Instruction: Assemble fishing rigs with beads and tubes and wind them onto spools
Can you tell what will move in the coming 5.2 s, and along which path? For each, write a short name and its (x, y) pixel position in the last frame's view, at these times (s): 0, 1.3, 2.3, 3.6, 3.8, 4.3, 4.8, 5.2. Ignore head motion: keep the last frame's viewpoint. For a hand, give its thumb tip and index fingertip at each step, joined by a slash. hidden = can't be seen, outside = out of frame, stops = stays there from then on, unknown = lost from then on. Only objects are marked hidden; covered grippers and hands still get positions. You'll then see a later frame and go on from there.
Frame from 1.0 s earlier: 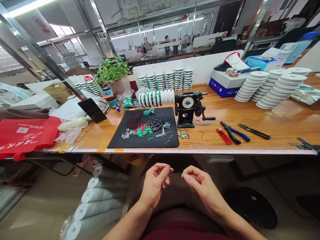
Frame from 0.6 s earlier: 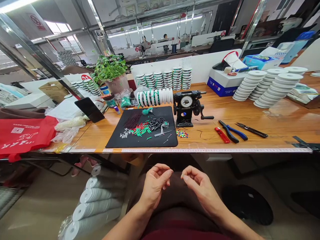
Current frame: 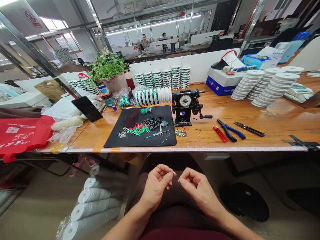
left hand: (175, 172)/(171, 173) (176, 175)/(172, 173) (176, 176)/(172, 173) (175, 177)/(172, 173) (176, 179)/(173, 174) (175, 178)/(173, 179) (168, 172)/(168, 173) (170, 174)/(170, 175)
right hand: (179, 178)/(183, 186) (179, 180)/(183, 186) (179, 181)/(184, 187) (180, 181)/(185, 187) (179, 180)/(184, 187) (178, 177)/(174, 177) (175, 175)/(176, 179) (175, 175)/(178, 181)

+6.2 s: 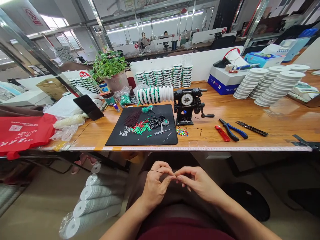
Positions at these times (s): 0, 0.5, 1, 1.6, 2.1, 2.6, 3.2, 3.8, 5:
fishing line rig with dark cord and green beads: (175, 176) (177, 181) (177, 181) (185, 177) (182, 181) (189, 196) (191, 197) (191, 196) (174, 178)
left hand: (175, 176)/(175, 177) (180, 182)/(176, 183) (179, 183)/(175, 182) (141, 149)/(141, 152) (119, 133)/(119, 135) (157, 159)/(157, 159) (161, 163)/(158, 161) (161, 164)/(158, 163) (173, 180)/(174, 178)
right hand: (176, 177)/(173, 180) (176, 182)/(174, 186) (177, 182)/(178, 187) (187, 172)/(182, 178) (184, 175)/(180, 183) (192, 184)/(190, 194) (195, 188)/(193, 198) (194, 186)/(192, 196) (180, 181)/(176, 183)

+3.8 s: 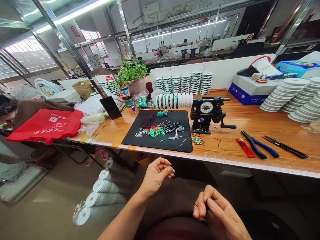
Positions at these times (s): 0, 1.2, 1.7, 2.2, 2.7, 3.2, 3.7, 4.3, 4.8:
fishing line rig with dark cord and green beads: (206, 207) (187, 185) (190, 183) (192, 195) (192, 176) (190, 172) (189, 169) (194, 172) (200, 156)
left hand: (174, 168)/(170, 166) (186, 187)/(187, 184) (192, 185)/(187, 188) (190, 198)/(191, 204) (190, 179)/(182, 180) (189, 178)/(179, 178) (187, 176)/(177, 177) (192, 176)/(183, 174) (195, 162)/(189, 163)
right hand: (210, 196)/(207, 207) (193, 189)/(190, 190) (200, 191)/(192, 188) (205, 207)/(196, 201) (192, 146)/(192, 147) (189, 128)/(186, 131) (184, 125)/(183, 126) (187, 121)/(186, 123) (206, 143)/(202, 138)

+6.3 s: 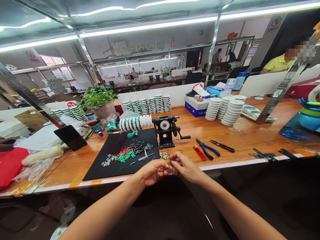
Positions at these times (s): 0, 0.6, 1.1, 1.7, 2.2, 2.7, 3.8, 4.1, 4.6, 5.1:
fishing line rig with dark cord and green beads: (171, 164) (167, 158) (169, 160) (169, 164) (168, 158) (166, 161) (166, 152) (168, 155) (171, 166) (171, 160)
left hand: (169, 168)/(168, 167) (167, 166)/(170, 167) (166, 165)/(164, 166) (170, 164)/(164, 166) (165, 162)/(169, 163) (169, 160)/(161, 163) (166, 160)/(170, 162) (169, 160)/(169, 163) (171, 166)/(169, 168) (169, 166)/(170, 167)
right hand: (172, 160)/(170, 160) (170, 159)/(168, 160) (171, 155)/(171, 156) (167, 169)/(166, 171) (168, 154)/(166, 155) (168, 162)/(168, 167) (165, 150)/(165, 152) (170, 152)/(169, 153) (173, 170)/(170, 171) (166, 155)/(167, 158)

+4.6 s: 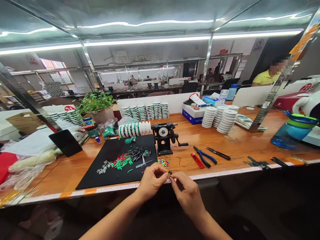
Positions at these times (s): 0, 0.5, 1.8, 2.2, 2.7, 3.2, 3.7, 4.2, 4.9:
fishing line rig with dark cord and green beads: (170, 174) (170, 168) (169, 169) (168, 173) stops
black thread snips: (219, 154) (219, 154) (219, 154) (219, 154) (219, 154) (219, 154) (219, 151) (186, 202) (180, 199)
right hand: (172, 178)/(169, 180) (164, 162)/(165, 166) (167, 162)/(167, 165) (169, 180)/(167, 178) (175, 182)/(172, 183) (197, 158)/(198, 159) (224, 154)/(221, 153) (186, 196)/(191, 214) (175, 194)/(185, 211)

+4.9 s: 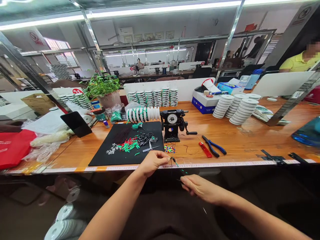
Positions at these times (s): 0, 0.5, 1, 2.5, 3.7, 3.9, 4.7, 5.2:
black thread snips: (185, 182) (223, 138) stops
left hand: (174, 160)/(170, 162) (172, 158)/(167, 161) (170, 155)/(165, 158) (171, 160)/(169, 160) stops
right hand: (180, 177)/(188, 192) (223, 140)/(222, 138) (179, 163)/(173, 161) (173, 161)/(175, 166) (172, 160)/(174, 166) (171, 160)/(173, 166) (172, 161)/(172, 163) (172, 160)/(172, 162)

